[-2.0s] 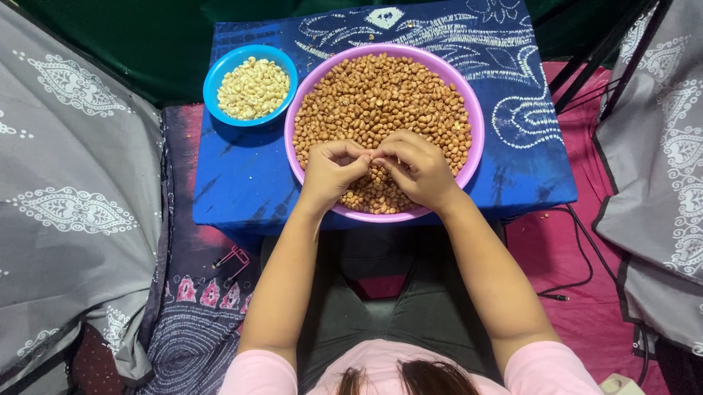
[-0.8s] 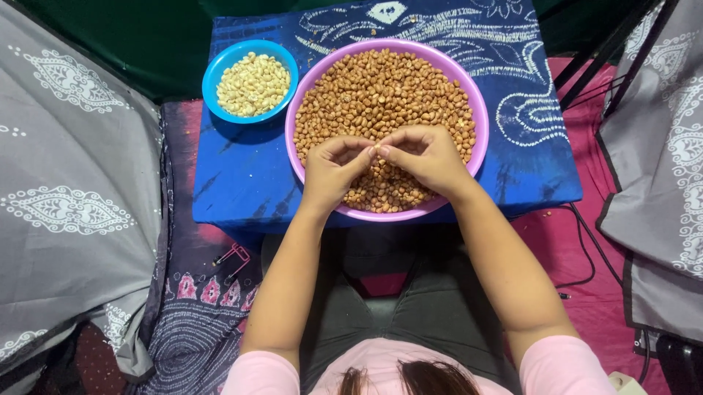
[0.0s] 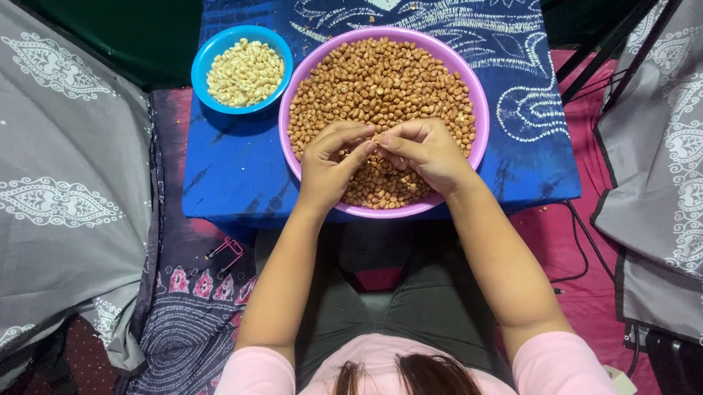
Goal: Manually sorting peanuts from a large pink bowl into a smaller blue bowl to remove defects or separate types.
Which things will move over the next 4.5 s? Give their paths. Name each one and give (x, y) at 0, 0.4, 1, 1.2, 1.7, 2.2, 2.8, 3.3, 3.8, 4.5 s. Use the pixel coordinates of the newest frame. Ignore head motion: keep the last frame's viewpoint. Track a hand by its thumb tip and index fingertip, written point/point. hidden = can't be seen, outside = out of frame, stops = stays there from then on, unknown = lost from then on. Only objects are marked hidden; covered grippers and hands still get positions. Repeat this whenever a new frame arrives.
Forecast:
left hand: (373, 143)/(372, 128) (374, 149)/(376, 135) (372, 153)/(374, 142) (372, 154)/(374, 144) (375, 149)/(370, 152) (375, 149)/(378, 135) (369, 150)/(372, 141) (370, 157)/(371, 151) (374, 157)/(371, 159) (378, 148)/(359, 165)
right hand: (383, 139)/(380, 144) (379, 145)/(377, 151) (383, 145)/(381, 156) (382, 146)/(381, 157) (373, 158)/(371, 164) (382, 142)/(380, 153) (382, 148)/(377, 142) (378, 151)/(376, 148) (376, 155)/(375, 152) (375, 158)/(374, 155)

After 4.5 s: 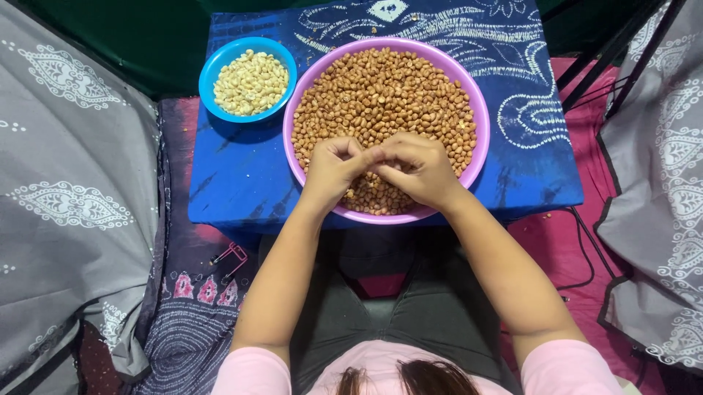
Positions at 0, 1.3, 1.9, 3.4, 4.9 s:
left hand: (378, 155)/(360, 171) (374, 157)/(374, 147) (375, 155)/(371, 142) (375, 158)/(373, 144) (372, 160)/(368, 154)
right hand: (375, 164)/(374, 161) (384, 151)/(382, 145) (383, 148)/(380, 147) (384, 150)/(383, 148) (380, 157)/(377, 157)

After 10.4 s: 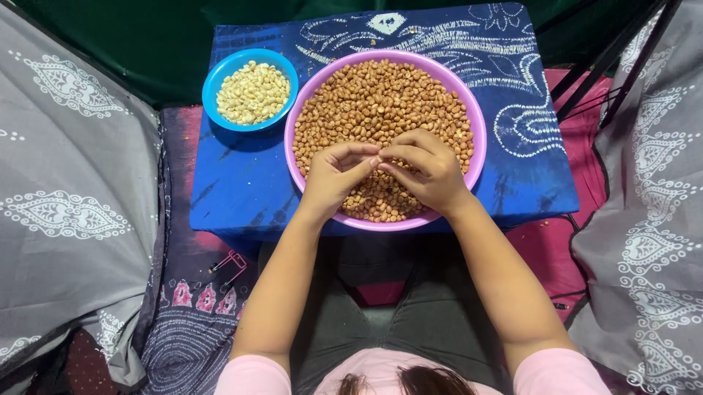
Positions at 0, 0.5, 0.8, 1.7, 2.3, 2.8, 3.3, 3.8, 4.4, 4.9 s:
left hand: (378, 161)/(378, 146) (379, 161)/(378, 146) (377, 167)/(375, 154) (374, 172)/(369, 164) (377, 173)/(375, 163) (378, 175)/(381, 158) (378, 167)/(383, 149) (372, 162)/(375, 147) (378, 164)/(380, 148) (377, 164)/(377, 154)
right hand: (384, 158)/(381, 153) (385, 159)/(384, 155) (385, 161)/(383, 159) (382, 166)/(379, 166) (382, 173)/(385, 168) (383, 170)/(385, 170) (384, 171)/(388, 169) (386, 162)/(398, 169) (386, 162)/(383, 159) (386, 165)/(403, 171)

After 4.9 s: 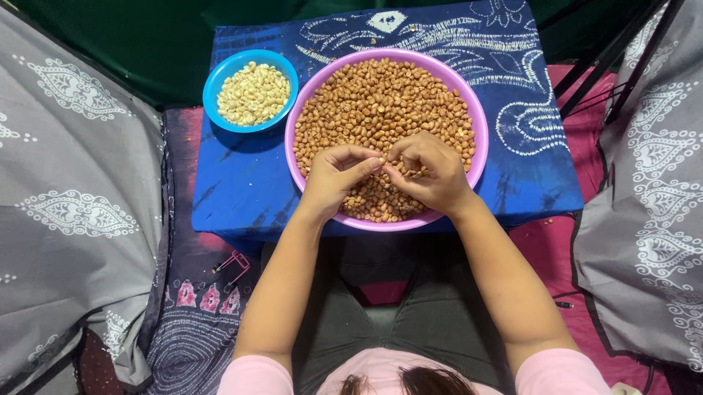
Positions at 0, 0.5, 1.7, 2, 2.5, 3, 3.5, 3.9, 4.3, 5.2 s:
left hand: (377, 162)/(377, 152) (380, 163)/(380, 153) (380, 163)/(384, 153) (377, 160)/(379, 151) (374, 157)/(377, 148) (381, 169)/(382, 160) (381, 174)/(381, 165) (382, 173)/(382, 163) (382, 175)/(383, 166) (377, 160)/(377, 148)
right hand: (386, 163)/(403, 169) (386, 161)/(414, 176) (382, 160)/(407, 181) (392, 157)/(413, 177) (390, 156)/(398, 169) (385, 162)/(400, 177) (388, 166)/(408, 186) (385, 169)/(406, 185) (382, 172)/(405, 192) (384, 156)/(378, 154)

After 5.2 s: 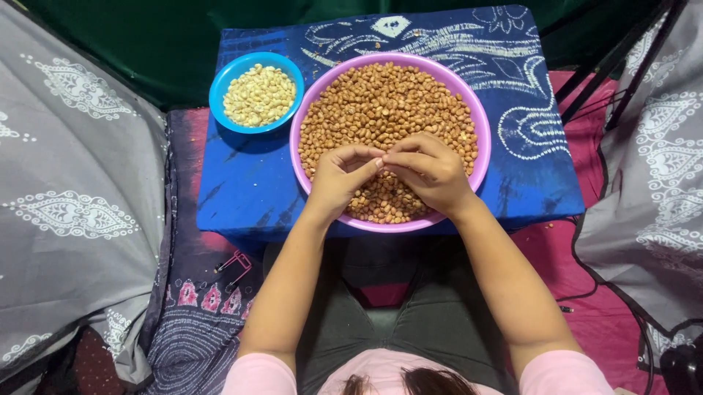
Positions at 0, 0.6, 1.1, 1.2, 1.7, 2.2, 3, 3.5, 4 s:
peanut: (381, 160) (272, 107) hidden hidden hidden hidden hidden hidden hidden
left hand: (382, 163)/(382, 151) (266, 111)/(268, 99) (271, 125)/(274, 121) (294, 133)/(298, 131) (365, 186)/(369, 183) (378, 210)/(377, 191) (381, 212)/(381, 201) (385, 209)/(384, 201) (402, 211)/(388, 201)
right hand: (390, 159)/(384, 157) (281, 111)/(279, 106) (302, 103)/(298, 101) (324, 120)/(322, 116) (409, 189)/(410, 182) (406, 207)/(399, 189) (403, 211)/(397, 198) (407, 197)/(402, 194) (422, 211)/(425, 190)

